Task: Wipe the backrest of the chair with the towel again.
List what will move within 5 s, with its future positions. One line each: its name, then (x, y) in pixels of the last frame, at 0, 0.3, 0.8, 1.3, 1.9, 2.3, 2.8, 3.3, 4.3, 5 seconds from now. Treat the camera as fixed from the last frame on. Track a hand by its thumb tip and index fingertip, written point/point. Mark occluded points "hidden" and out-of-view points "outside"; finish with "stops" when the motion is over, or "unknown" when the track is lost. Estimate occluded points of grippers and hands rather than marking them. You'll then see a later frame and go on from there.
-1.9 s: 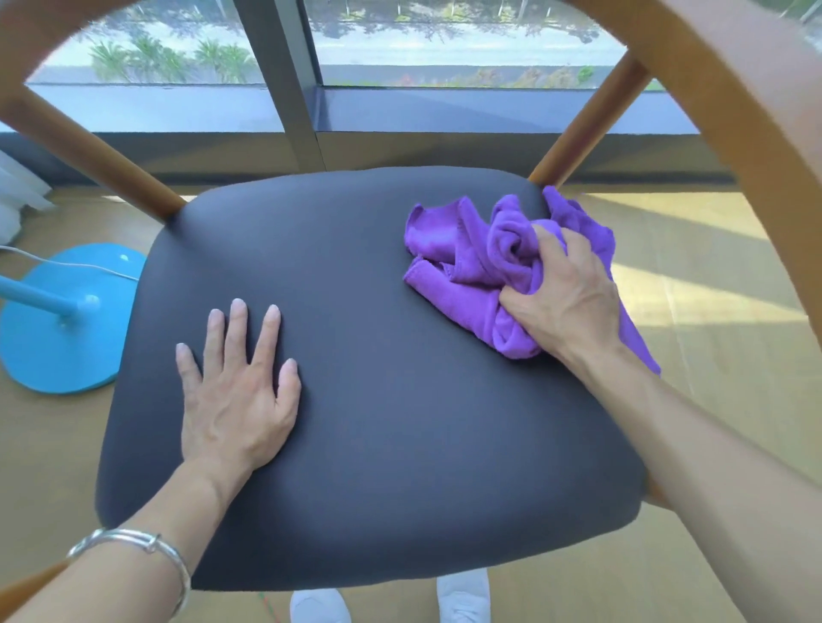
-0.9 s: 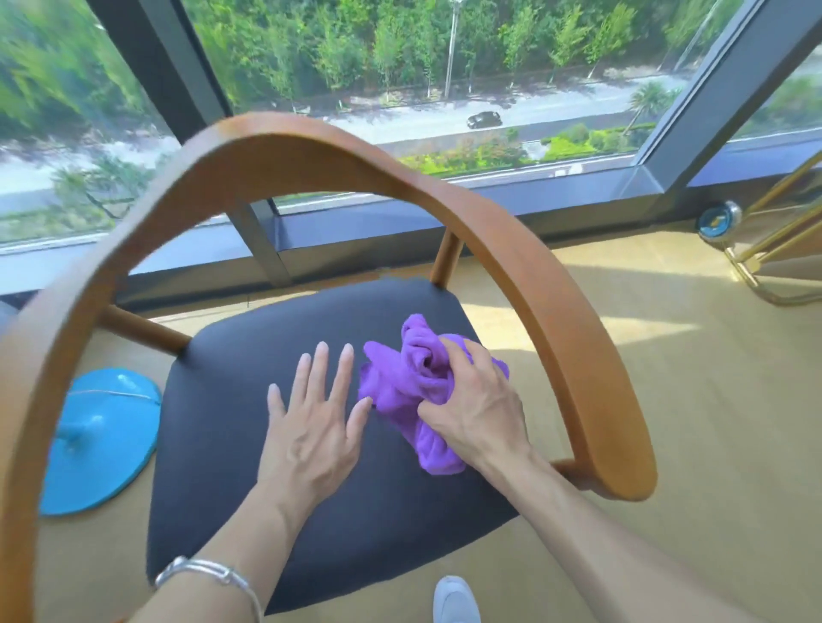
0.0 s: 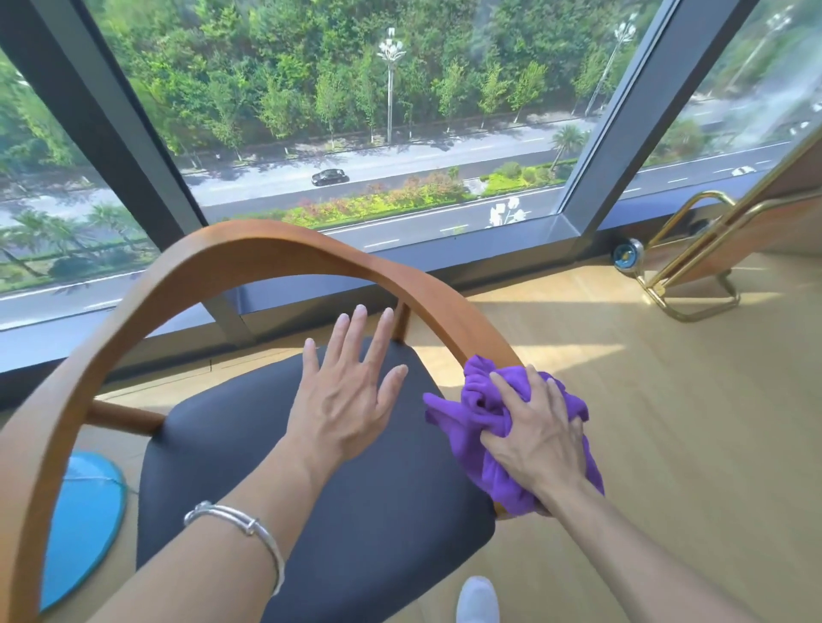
purple towel: (503, 430) (465, 346) (411, 301) (326, 263) (188, 258) (137, 310) (53, 407) outside outside outside
left hand: (397, 366)/(382, 305) (428, 342)/(406, 298) (361, 297)/(335, 268) (280, 289)/(266, 259) (141, 309)/(115, 271) (64, 397)/(19, 362) outside outside outside outside
right hand: (484, 424)/(494, 369) (443, 349)/(445, 304) (394, 306)/(388, 264) (314, 261)/(324, 234) (157, 269)/(165, 236) (85, 345)/(114, 318) outside/(19, 408) outside outside outside

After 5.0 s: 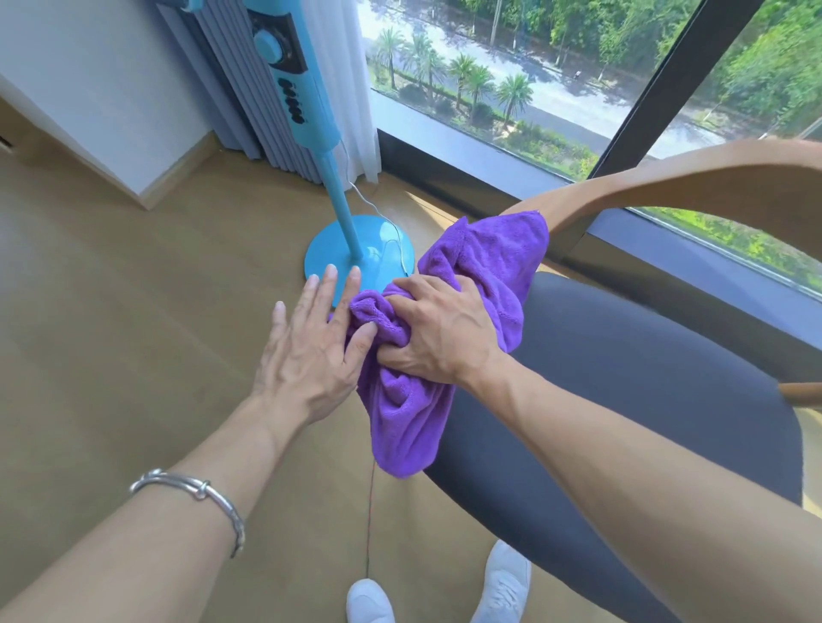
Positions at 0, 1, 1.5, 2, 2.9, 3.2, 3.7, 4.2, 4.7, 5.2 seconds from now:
purple towel: (443, 328) (592, 194) (648, 185) (727, 166) outside outside outside outside outside outside
left hand: (367, 327)/(344, 267) (529, 239)/(505, 191) (572, 226)/(545, 178) (643, 193)/(620, 155) outside outside outside outside outside outside
right hand: (381, 345)/(392, 321) (552, 173)/(556, 159) (604, 160)/(623, 148) (704, 131)/(717, 121) outside outside outside outside outside outside

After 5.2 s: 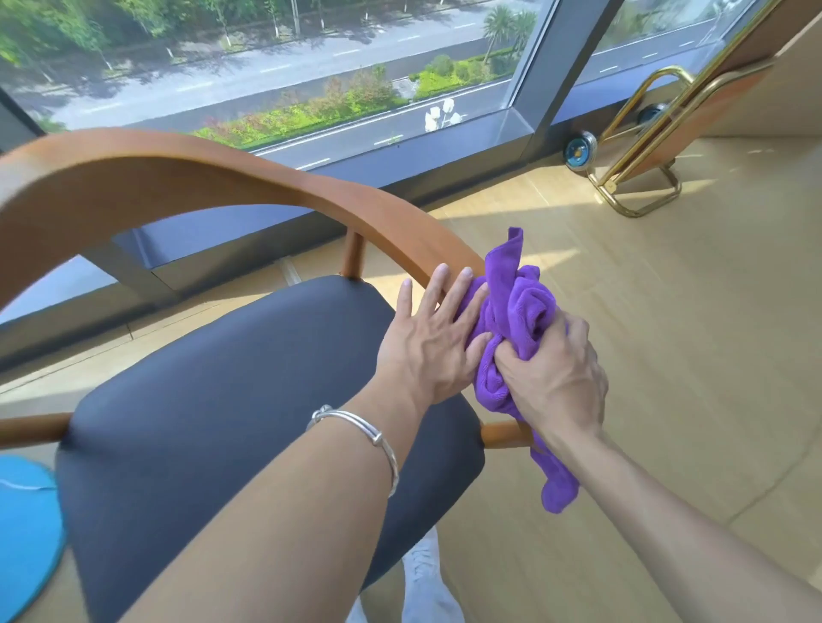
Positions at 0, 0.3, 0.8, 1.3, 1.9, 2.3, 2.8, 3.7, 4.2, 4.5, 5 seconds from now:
purple towel: (516, 334) (496, 313) (374, 208) (248, 159) (6, 195) outside outside outside outside outside outside
left hand: (490, 328)/(486, 276) (447, 305)/(445, 252) (306, 212)/(297, 167) (94, 176)/(75, 116) outside outside outside outside outside outside outside
right hand: (501, 340)/(531, 323) (485, 322)/(516, 307) (358, 209)/(387, 190) (244, 148)/(288, 156) outside outside outside outside/(6, 272) outside outside/(79, 203) outside

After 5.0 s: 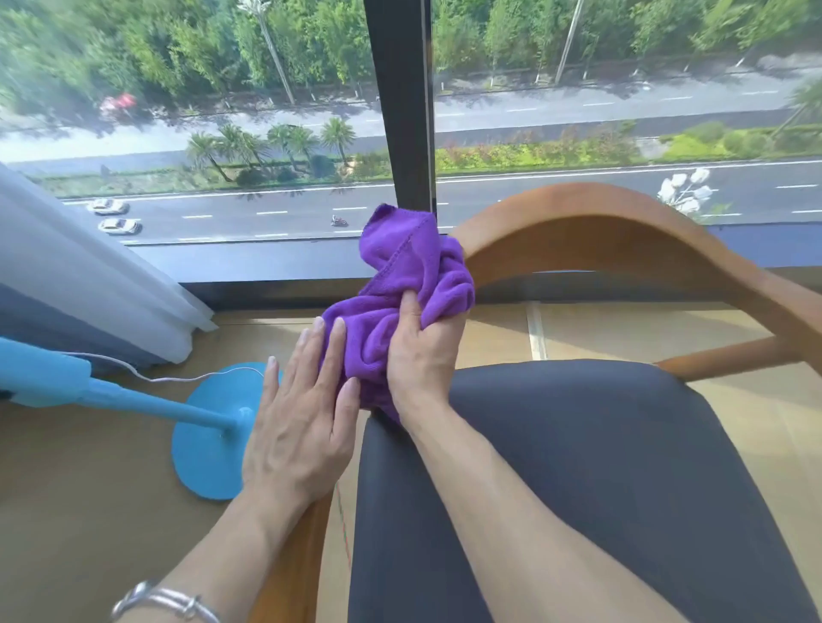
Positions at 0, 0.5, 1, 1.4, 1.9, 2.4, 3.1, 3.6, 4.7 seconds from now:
purple towel: (401, 295) (475, 247) (475, 251) (427, 318) (618, 260) (751, 299) (821, 354) outside outside
left hand: (350, 381)/(336, 319) (352, 382)/(336, 321) (355, 382)/(338, 321) (355, 384)/(359, 345) (363, 384)/(352, 324) (367, 392)/(358, 330) (511, 370)/(497, 299) (714, 424)/(699, 346) (638, 391)/(597, 329)
right hand: (406, 281)/(442, 275) (492, 235)/(482, 257) (466, 224)/(542, 219) (450, 319)/(421, 277) (582, 274)/(535, 262) (716, 309)/(673, 289) (812, 363)/(765, 320) outside (806, 373)/(775, 364)

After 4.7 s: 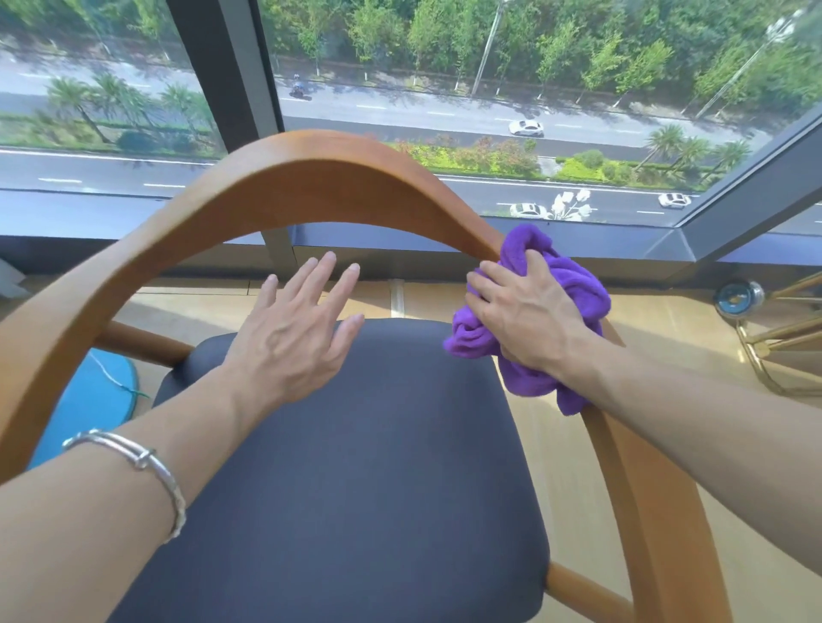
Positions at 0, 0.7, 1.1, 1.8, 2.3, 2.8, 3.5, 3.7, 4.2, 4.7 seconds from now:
purple towel: (533, 315) (513, 282) (325, 202) (102, 343) (44, 466) outside outside outside outside outside
left hand: (356, 313)/(349, 267) (282, 324)/(283, 282) (148, 303)/(150, 247) outside outside outside outside outside outside outside
right hand: (505, 307)/(496, 304) (499, 285)/(463, 236) (323, 240)/(261, 152) (101, 405)/(23, 337) (35, 543)/outside outside outside outside outside outside

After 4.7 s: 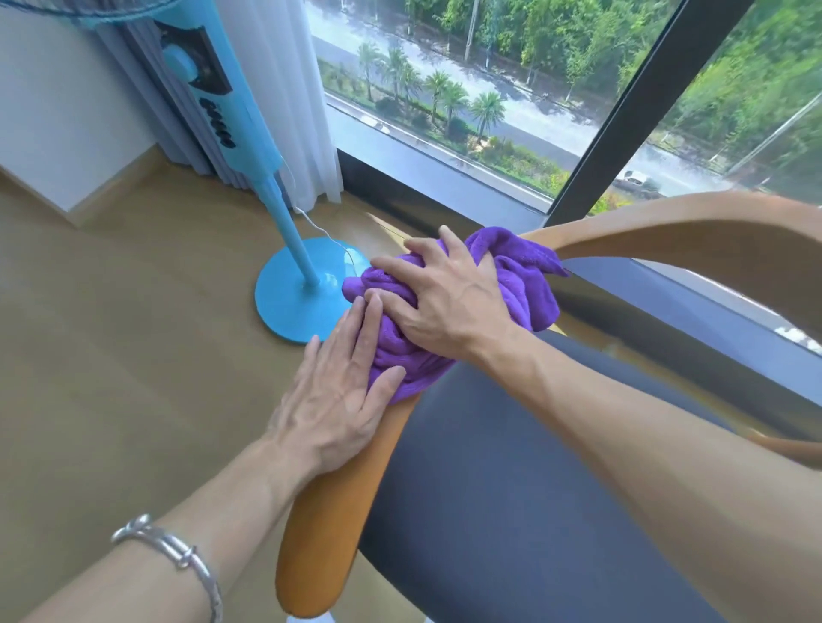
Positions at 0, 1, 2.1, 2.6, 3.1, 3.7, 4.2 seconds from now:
purple towel: (460, 302) (552, 243) (650, 223) (656, 219) (685, 216) (761, 221) (755, 221)
left hand: (397, 370)/(368, 291) (414, 322)/(399, 253) (540, 272)/(523, 211) (531, 268)/(511, 220) (525, 278)/(507, 233) (525, 282)/(506, 242) (566, 277)/(540, 236)
right hand: (371, 284)/(372, 255) (481, 216)/(493, 208) (538, 207)/(556, 204) (562, 202)/(577, 198) (583, 191)/(596, 195) (709, 164)/(728, 187) (690, 182)/(709, 177)

